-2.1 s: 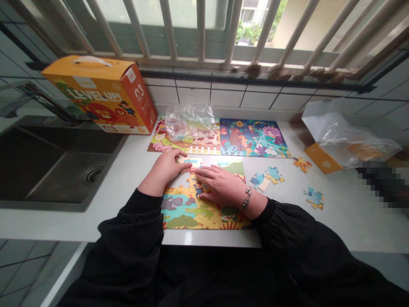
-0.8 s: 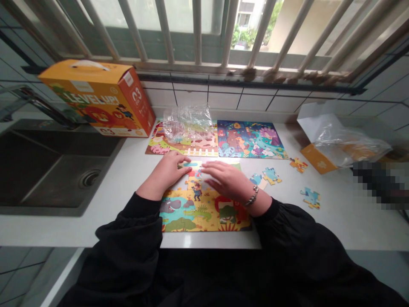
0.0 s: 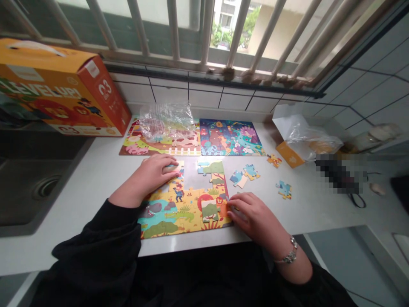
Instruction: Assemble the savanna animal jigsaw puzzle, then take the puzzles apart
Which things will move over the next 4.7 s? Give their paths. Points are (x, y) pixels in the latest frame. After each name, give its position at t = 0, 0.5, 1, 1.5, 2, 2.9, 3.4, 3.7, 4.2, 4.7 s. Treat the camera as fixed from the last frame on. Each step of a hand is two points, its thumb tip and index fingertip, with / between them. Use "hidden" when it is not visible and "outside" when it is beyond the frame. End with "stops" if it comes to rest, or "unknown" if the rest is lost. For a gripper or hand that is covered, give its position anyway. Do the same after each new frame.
blue and cream puzzle piece: (239, 179) (238, 178) (242, 177) (205, 170) (191, 170) stops
blue and yellow puzzle piece: (252, 171) (252, 171) (252, 171) (252, 171) (252, 171) (252, 171) (252, 171) (253, 166) (207, 172) (188, 181)
right hand: (231, 211)/(227, 207) (243, 183)/(241, 179) (242, 182)/(245, 172) (212, 176)/(206, 162) (194, 174)/(189, 172) (194, 175)/(190, 173) (214, 162)/(211, 159) (251, 168)/(256, 162) (211, 177)/(212, 170) (186, 191)/(189, 184)

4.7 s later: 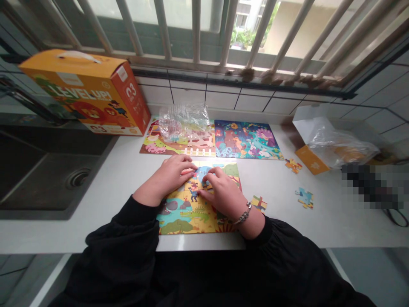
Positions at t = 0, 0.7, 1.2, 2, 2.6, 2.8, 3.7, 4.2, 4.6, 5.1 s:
blue and yellow puzzle piece: (305, 198) (305, 198) (305, 198) (305, 198) (306, 196) (305, 192) (219, 184) (217, 182) stops
left hand: (194, 173)/(197, 171) (195, 175)/(197, 171) (197, 179)/(197, 172) stops
right hand: (200, 190)/(204, 184) (204, 190)/(203, 185) (204, 189)/(203, 186) (206, 188)/(202, 187) (299, 198)/(302, 188) (297, 195)/(303, 183) (214, 191)/(214, 183) (219, 187)/(214, 184) (251, 208)/(248, 195) (265, 215)/(264, 202)

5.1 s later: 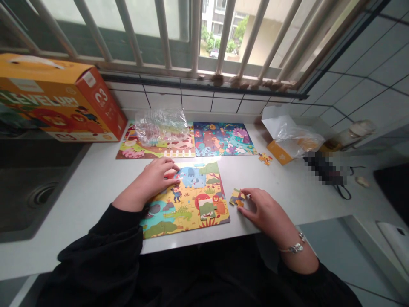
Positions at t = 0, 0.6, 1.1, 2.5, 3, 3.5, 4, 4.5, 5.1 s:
savanna animal jigsaw puzzle: (181, 196) (199, 196) stops
yellow and gray puzzle piece: (238, 199) (237, 199) (236, 196) (219, 190) stops
green tree puzzle piece: (206, 208) (206, 208) hidden (164, 174) stops
orange spotted puzzle piece: (265, 159) (265, 159) (265, 159) (265, 159) (265, 159) (265, 159) (266, 159) (262, 165) (234, 184)
left hand: (180, 180)/(179, 173) (199, 187)/(199, 179) (224, 218)/(224, 210) (160, 181)/(171, 175) (161, 181)/(173, 175) (160, 180)/(173, 174) (163, 180)/(173, 174) (187, 188)/(191, 177) (211, 197)/(215, 190)
right hand: (242, 206)/(241, 194) (241, 203)/(240, 188) (240, 202)/(240, 189) (222, 196)/(223, 187) (223, 196)/(222, 187) (222, 196)/(222, 187) (264, 164)/(266, 158) (260, 170)/(264, 162) (234, 199)/(224, 193)

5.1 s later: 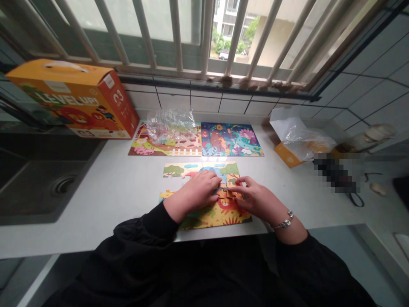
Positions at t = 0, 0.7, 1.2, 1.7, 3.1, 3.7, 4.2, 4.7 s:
yellow and gray puzzle piece: (223, 187) (178, 187) (168, 187) (168, 188) (168, 188) hidden hidden hidden
orange spotted puzzle piece: (239, 183) (214, 183) (189, 183) (188, 182) (181, 185) hidden hidden hidden
left hand: (216, 195)/(220, 188) (183, 191)/(186, 182) (168, 191)/(172, 183) (168, 192)/(174, 183) (171, 189)/(175, 189) (184, 189)/(185, 175) (188, 195)/(186, 174) (199, 190)/(194, 175)
right hand: (238, 199)/(229, 192) (221, 197)/(212, 185) (193, 188)/(186, 181) (193, 189)/(187, 184) (185, 190)/(179, 188) (188, 183)/(186, 173) (206, 192)/(206, 171) (212, 184)/(212, 170)

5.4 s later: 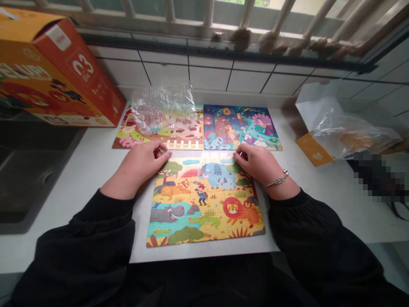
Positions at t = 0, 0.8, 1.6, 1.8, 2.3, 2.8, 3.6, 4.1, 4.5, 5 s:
left hand: (170, 154)/(166, 155) (172, 156)/(163, 160) (173, 156)/(163, 160) (174, 157)/(164, 160) (174, 157)/(164, 160) (174, 158)/(164, 160) (181, 172)/(167, 162) (181, 173)/(169, 161) (181, 174)/(175, 161) (180, 168)/(174, 164)
right hand: (235, 155)/(238, 158) (235, 155)/(238, 157) (235, 155)/(239, 158) (235, 156)/(238, 158) (234, 156)/(238, 158) (234, 156)/(238, 158) (230, 157)/(237, 159) (231, 156)/(240, 162) (228, 156)/(240, 164) (225, 167)/(232, 164)

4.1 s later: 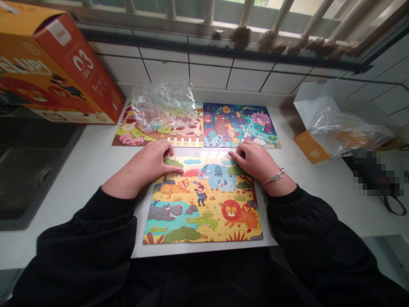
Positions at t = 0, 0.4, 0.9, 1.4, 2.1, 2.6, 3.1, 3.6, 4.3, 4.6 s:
left hand: (182, 171)/(170, 158) (182, 171)/(175, 158) (181, 165)/(175, 161) (182, 169)/(176, 160) (181, 172)/(174, 161) (182, 174)/(174, 161) (182, 174)/(181, 160) (182, 176)/(178, 163) (183, 176)/(185, 162) (184, 172)/(186, 158)
right hand: (231, 154)/(240, 160) (229, 154)/(240, 161) (225, 164)/(232, 161) (223, 165)/(224, 163) (220, 182)/(219, 163) (219, 179)/(222, 163) (219, 178)/(217, 162) (218, 178)/(217, 163) (216, 170)/(217, 162) (216, 166)/(217, 160)

